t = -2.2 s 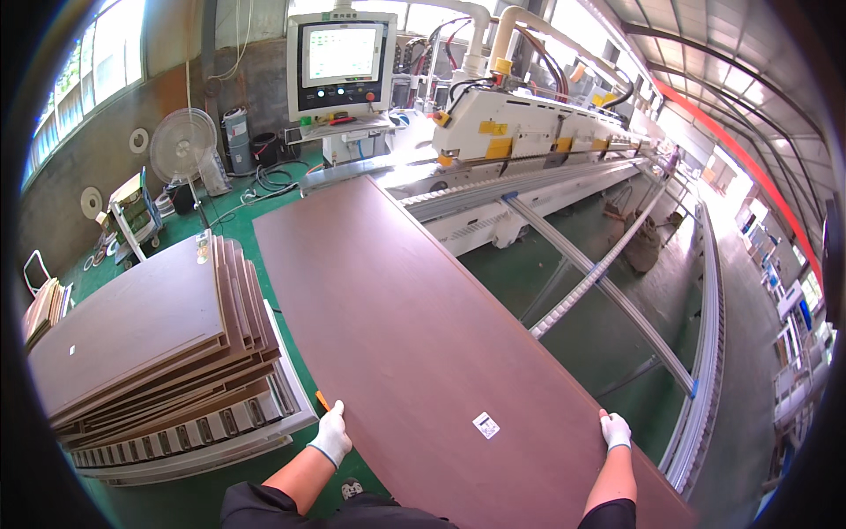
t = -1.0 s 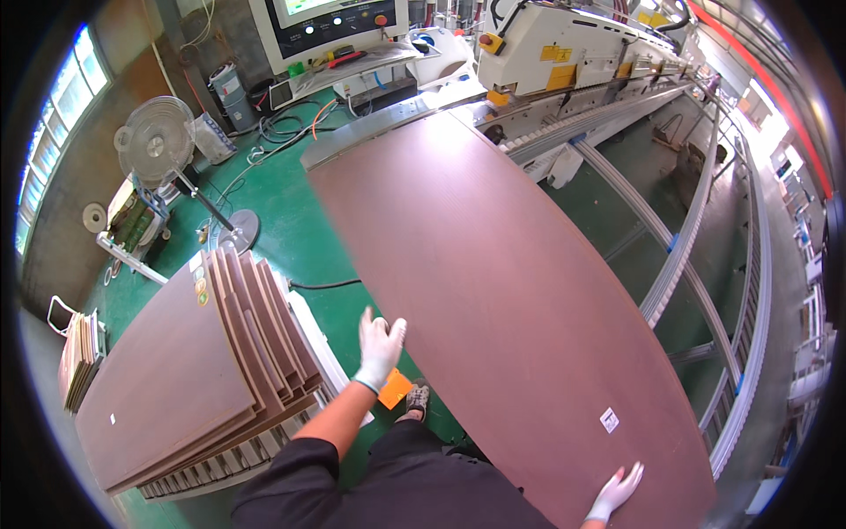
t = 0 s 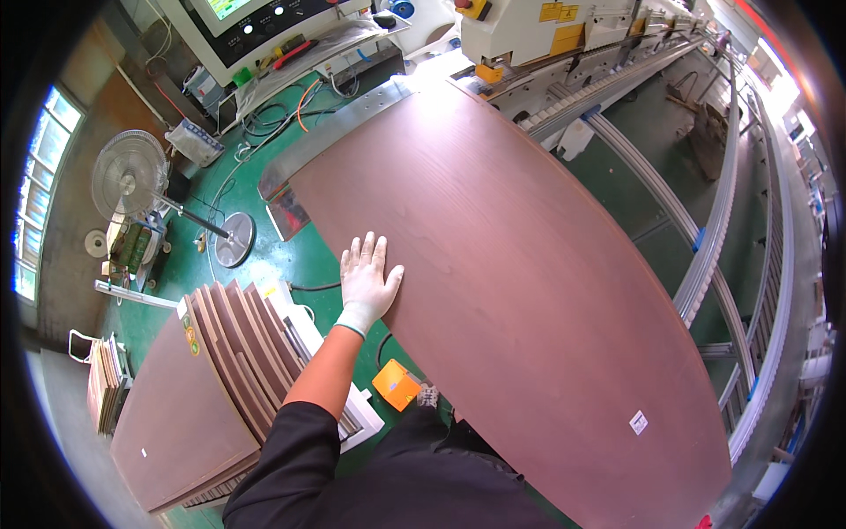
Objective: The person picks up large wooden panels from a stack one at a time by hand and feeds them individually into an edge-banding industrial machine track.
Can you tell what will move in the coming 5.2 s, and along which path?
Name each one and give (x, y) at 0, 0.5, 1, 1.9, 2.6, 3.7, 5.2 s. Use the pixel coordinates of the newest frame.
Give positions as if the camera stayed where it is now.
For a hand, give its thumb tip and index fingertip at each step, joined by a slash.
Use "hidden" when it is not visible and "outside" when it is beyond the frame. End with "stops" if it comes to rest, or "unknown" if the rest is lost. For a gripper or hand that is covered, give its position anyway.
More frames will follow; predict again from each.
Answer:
large brown wooden panel: (542, 311) (558, 297) (462, 179) (491, 179) (608, 246) (779, 240) (779, 240)
right hand: (616, 492)/(628, 497) (614, 486)/(625, 491) (564, 498)/(568, 501) (593, 441)/(582, 430) (640, 384)/(634, 377) (611, 403)/(629, 391) (570, 421)/(578, 412)

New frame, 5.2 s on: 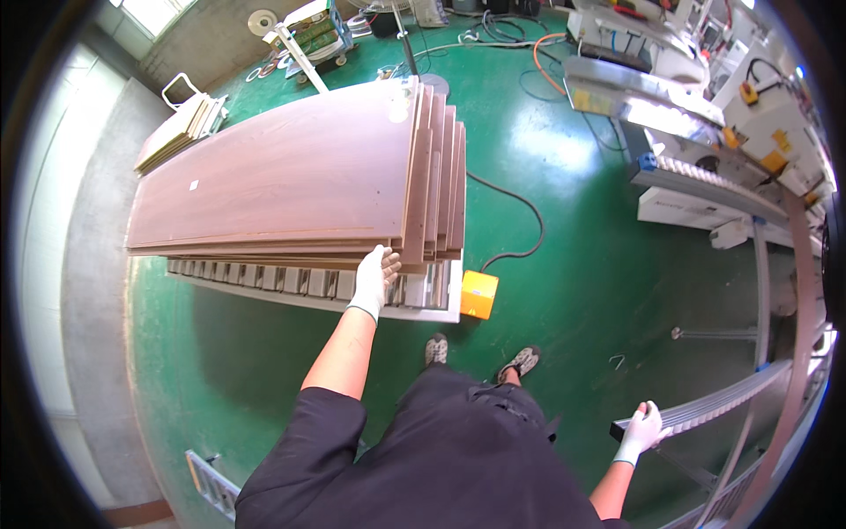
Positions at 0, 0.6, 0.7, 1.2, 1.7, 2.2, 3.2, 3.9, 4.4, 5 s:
large brown wooden panel with yellow stickers: (258, 172) (306, 173) (308, 165) (263, 194) (247, 241) (221, 242) (218, 268) (251, 310) (257, 314) (257, 325)
left hand: (378, 247)/(390, 250) (402, 219)/(422, 221) (400, 217)/(415, 218) (384, 291)/(401, 304) (374, 406)/(391, 414) (297, 396)/(319, 395) (221, 362)/(230, 360) (172, 309)/(186, 310) (178, 324)/(193, 326) (163, 296)/(179, 295)
right hand: (644, 405)/(649, 403) (504, 462)/(505, 463) (507, 479)/(505, 482) (485, 446)/(487, 440) (382, 376)/(380, 370) (432, 385)/(426, 377) (350, 271)/(367, 265) (305, 383)/(317, 390) (291, 359)/(315, 375) (278, 389)/(295, 403)

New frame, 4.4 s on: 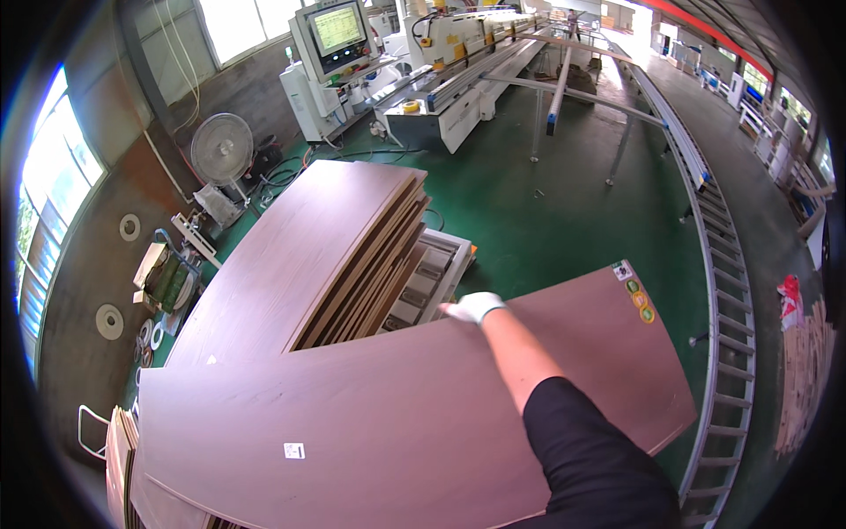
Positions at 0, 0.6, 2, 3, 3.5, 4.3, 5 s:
large brown wooden panel with yellow stickers: (377, 423) (387, 448) (529, 223) (631, 172) (553, 149) (558, 142) (531, 130)
left hand: outside/(343, 527) outside/(290, 528) unknown
right hand: (449, 307)/(472, 312) (476, 355)/(497, 362) (700, 210)/(704, 224) (662, 140)/(668, 153) (655, 144)/(662, 155) (648, 142)/(654, 151) (633, 156)/(634, 149)

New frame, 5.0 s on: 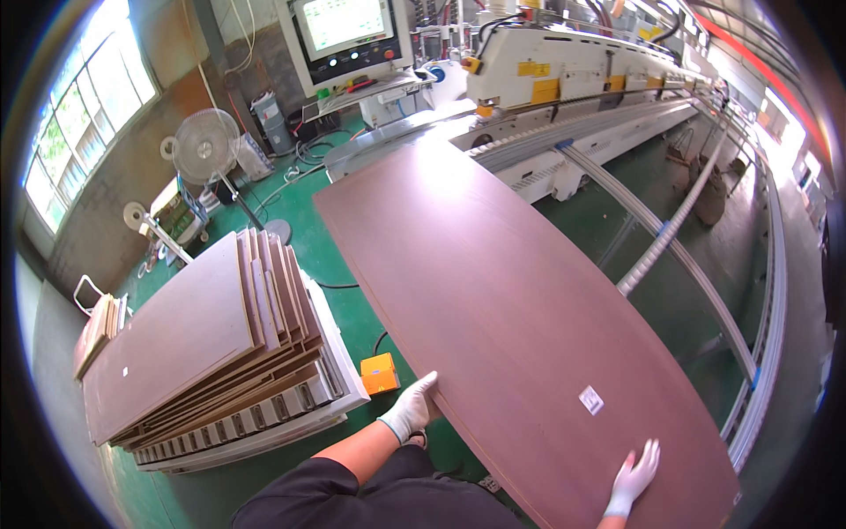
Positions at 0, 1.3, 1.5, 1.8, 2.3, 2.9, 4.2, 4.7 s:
large brown wooden panel with yellow stickers: (516, 324) (501, 222) (495, 214) (473, 217) (434, 154) (459, 175) (584, 228) (570, 138)
left hand: (434, 370)/(446, 371) (396, 251)/(406, 256) (391, 252)/(396, 267) (360, 187)/(354, 188) (360, 187)/(362, 171) (370, 182)/(371, 169) (414, 159)/(407, 150) (414, 152)/(407, 148)
right hand: (635, 457)/(652, 445) (589, 490)/(593, 501) (577, 496)/(580, 505) (515, 469)/(505, 463) (528, 427)/(518, 424) (543, 438)/(544, 446) (643, 328)/(639, 329) (482, 303)/(487, 292)

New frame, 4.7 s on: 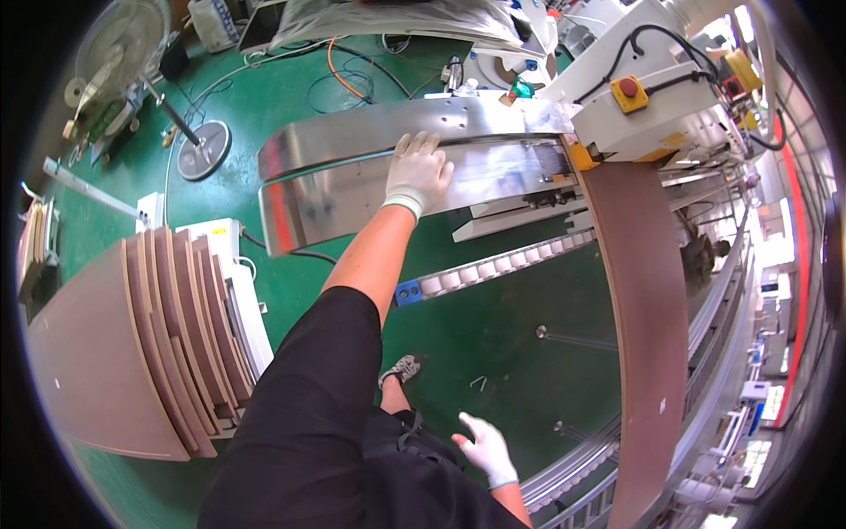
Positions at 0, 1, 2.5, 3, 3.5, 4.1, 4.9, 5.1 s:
large brown wooden panel with notch: (90, 364) (90, 364) (80, 396) (80, 412) (104, 423) (132, 452) (154, 450) (144, 474)
left hand: (446, 168)/(435, 147) (296, 504)/(290, 504) (246, 528)/(253, 528) (139, 471)/(146, 464) (129, 476)/(135, 467) (139, 491)/(146, 484) (165, 526)/(174, 517) (166, 526)/(175, 518)
right hand: (463, 432)/(471, 413) (563, 437)/(565, 431) (203, 402)/(221, 383) (244, 450)/(260, 443) (315, 526)/(324, 520) outside outside (180, 476)/(182, 467)

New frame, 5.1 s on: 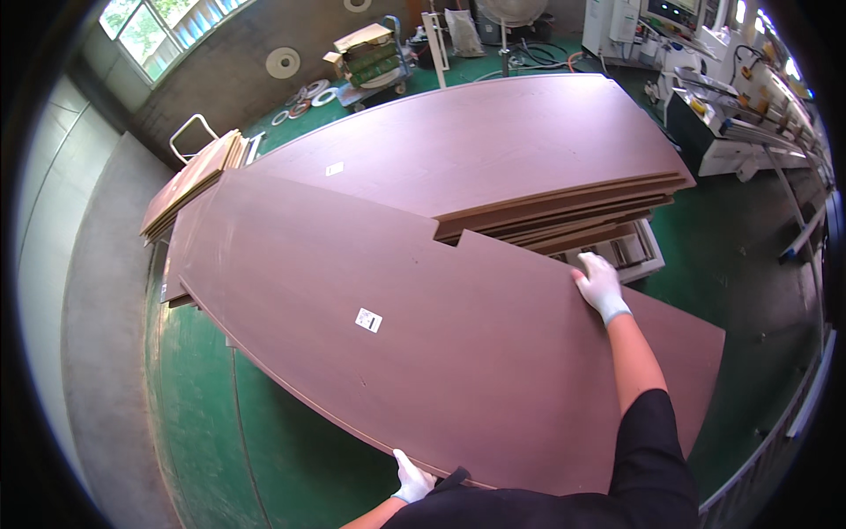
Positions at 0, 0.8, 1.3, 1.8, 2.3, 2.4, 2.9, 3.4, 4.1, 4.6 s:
large brown wooden panel with notch: (423, 341) (434, 326) (489, 347) (631, 369) (726, 336) (736, 322) (759, 285) (762, 267) (770, 284) (785, 294)
left hand: (395, 447)/(422, 435) (347, 409)/(369, 399) (363, 415)/(391, 410) (465, 372)/(492, 374) (605, 328)/(625, 335) (627, 314)/(644, 323) (679, 289)/(681, 297) (707, 281)/(708, 291) (711, 274)/(709, 288) (745, 262)/(739, 278)
right hand: (579, 274)/(586, 260) (625, 294)/(630, 308) (667, 394)/(661, 406) (749, 433)/(733, 447) unknown

